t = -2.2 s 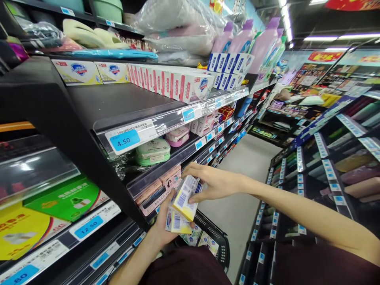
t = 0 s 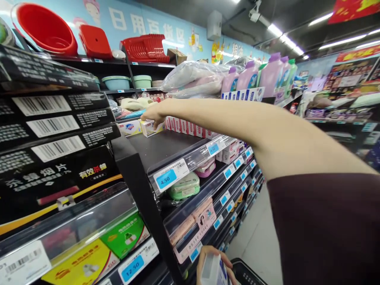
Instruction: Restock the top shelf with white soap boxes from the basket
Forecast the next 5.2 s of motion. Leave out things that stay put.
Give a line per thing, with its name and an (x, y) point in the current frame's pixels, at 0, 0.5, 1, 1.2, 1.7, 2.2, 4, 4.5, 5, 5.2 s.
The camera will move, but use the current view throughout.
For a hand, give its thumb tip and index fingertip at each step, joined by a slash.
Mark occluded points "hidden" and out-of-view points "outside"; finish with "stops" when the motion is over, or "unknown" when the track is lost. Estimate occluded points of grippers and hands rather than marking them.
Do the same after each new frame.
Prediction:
white and yellow soap box: hidden hidden (227, 279) (236, 275) (222, 221) (227, 227) (131, 128) hidden hidden hidden
right hand: (145, 116)/(157, 118) (150, 120)/(145, 117) (227, 259)/(218, 257) (236, 247)/(230, 245) (234, 218)/(224, 207) (233, 223)/(214, 206) (159, 125)/(170, 132) (345, 273)/(337, 265) unknown

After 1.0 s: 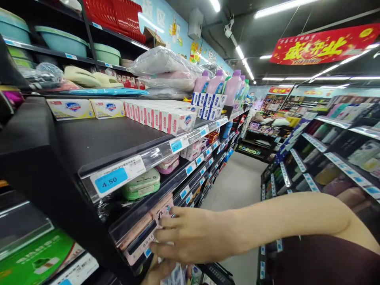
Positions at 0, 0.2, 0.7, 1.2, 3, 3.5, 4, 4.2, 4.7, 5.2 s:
white and yellow soap box: (173, 276) (182, 271) (176, 220) (180, 225) (68, 110) hidden hidden hidden hidden hidden
left hand: (174, 258)/(184, 252) (181, 273)/(194, 247) (163, 237)/(178, 218) (180, 249)/(167, 223) unknown
right hand: (173, 261)/(166, 260) (184, 246)/(180, 243) (187, 216)/(180, 206) (185, 222)/(169, 207) (116, 113)/(129, 123) (256, 246)/(252, 241) unknown

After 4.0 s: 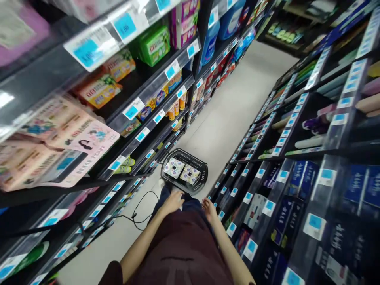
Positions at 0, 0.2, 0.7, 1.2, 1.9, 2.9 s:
white and green soap box: hidden hidden hidden (174, 165) (167, 169) (188, 184)
left hand: (182, 201)/(184, 196) (174, 184)/(173, 180) (174, 169)/(169, 163) (174, 166)/(171, 161) (170, 171)/(164, 167) (184, 191)/(184, 178)

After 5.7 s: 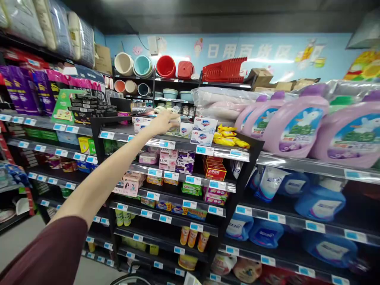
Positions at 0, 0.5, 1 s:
white and green soap box: (174, 121) (184, 133) (191, 136)
left hand: (178, 125)/(180, 118) (186, 136)/(189, 131) (202, 176)/(205, 172)

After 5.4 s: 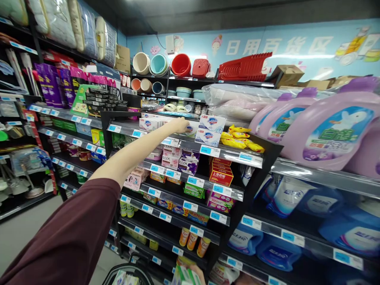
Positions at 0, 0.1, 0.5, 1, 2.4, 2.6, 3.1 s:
white and green soap box: hidden hidden (182, 257) (169, 244) (168, 125) (171, 127) (171, 127)
white and green soap box: hidden hidden (197, 257) (187, 259) outside outside (202, 266)
left hand: (190, 129)/(187, 126) (189, 124)/(187, 120) (186, 225)/(208, 203) (159, 261)/(186, 241) (169, 127)/(175, 121) (168, 127)/(173, 122) (192, 263)/(227, 248)

